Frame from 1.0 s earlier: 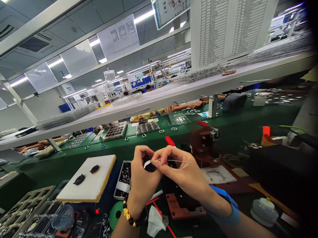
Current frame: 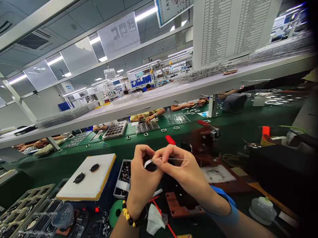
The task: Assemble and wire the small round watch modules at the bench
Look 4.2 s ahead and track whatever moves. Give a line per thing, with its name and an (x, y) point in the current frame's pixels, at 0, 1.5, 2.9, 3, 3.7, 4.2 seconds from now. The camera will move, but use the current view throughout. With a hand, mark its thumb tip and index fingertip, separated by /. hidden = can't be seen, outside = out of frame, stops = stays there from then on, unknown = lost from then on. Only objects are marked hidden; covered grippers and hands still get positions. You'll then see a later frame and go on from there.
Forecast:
thin silver wire: (176, 159) (180, 181) hidden hidden hidden hidden
left hand: (161, 160)/(153, 155) (148, 161)/(147, 155) (149, 161)/(151, 156) (149, 161)/(151, 156) (150, 158)/(149, 154) (149, 162)/(149, 155)
right hand: (155, 160)/(163, 165) (156, 163)/(152, 162) (159, 161)/(156, 164) (159, 161)/(156, 163) (159, 161)/(156, 164) (158, 163)/(156, 167)

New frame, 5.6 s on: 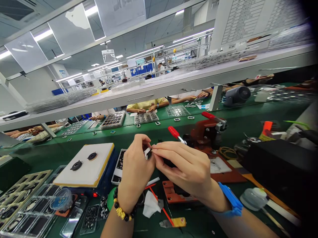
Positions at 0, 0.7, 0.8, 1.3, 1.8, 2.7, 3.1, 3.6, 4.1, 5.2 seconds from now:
left hand: (149, 151)/(149, 145) (147, 151)/(150, 145) (147, 150)/(150, 145) (149, 150)/(150, 145) (147, 151)/(149, 145) (150, 148)/(149, 144) (147, 151)/(149, 144) (147, 149)/(151, 144) (148, 149)/(149, 144) (166, 152)/(161, 148)
right hand: (160, 153)/(152, 154) (157, 153)/(151, 152) (156, 154)/(152, 151) (159, 152)/(154, 153) (157, 153)/(151, 151) (160, 152)/(154, 153) (157, 152)/(150, 150) (157, 152)/(150, 151) (158, 152)/(152, 151) (166, 146)/(170, 129)

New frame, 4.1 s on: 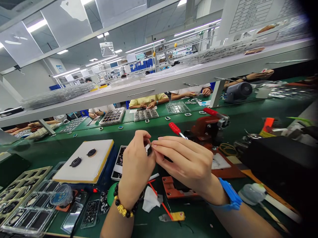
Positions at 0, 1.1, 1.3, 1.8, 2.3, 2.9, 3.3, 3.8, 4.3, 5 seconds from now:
round black watch module with silver rim: (149, 149) (144, 147) (142, 148) (150, 183) outside outside outside outside outside outside
left hand: (149, 146)/(150, 140) (167, 149)/(162, 144) (167, 148)/(164, 145) (165, 176)/(167, 177) outside outside outside outside outside outside
right hand: (159, 149)/(152, 148) (168, 142)/(173, 124) (167, 143)/(173, 124) (165, 171)/(162, 154) outside outside outside outside outside (169, 212)/(169, 216)

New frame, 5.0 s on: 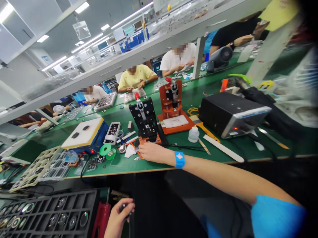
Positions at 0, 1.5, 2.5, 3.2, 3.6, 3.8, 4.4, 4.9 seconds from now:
round black watch module with silver rim: (124, 209) (131, 136) (128, 137) (131, 133) stops
thin silver wire: hidden hidden (134, 126) (142, 129) stops
left hand: (131, 204)/(131, 202) (139, 137)/(139, 139) (133, 136)/(132, 140) (134, 135)/(135, 133) (135, 135)/(134, 131) (135, 135)/(134, 131) (135, 133)/(133, 130) (135, 132)/(133, 130)
right hand: (142, 154)/(143, 157) (142, 130)/(141, 128) (141, 126)/(134, 123) (136, 130)/(132, 129) (136, 132)/(133, 131) (136, 132)/(133, 132) (135, 131)/(135, 132) (134, 130)/(137, 132)

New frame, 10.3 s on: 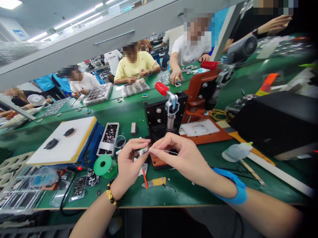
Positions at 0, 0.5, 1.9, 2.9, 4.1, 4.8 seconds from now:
thin silver wire: (168, 151) (168, 151) (169, 151) (177, 167) (174, 164) (171, 154)
left hand: (149, 152)/(148, 146) (148, 152)/(148, 147) (149, 152)/(149, 147) (152, 153)/(152, 151) (156, 153)/(156, 148) (154, 153)/(154, 145)
right hand: (151, 150)/(157, 153) (149, 151)/(160, 154) (151, 151)/(162, 153) (158, 152)/(158, 155) (162, 148)/(157, 152) (160, 149)/(158, 153)

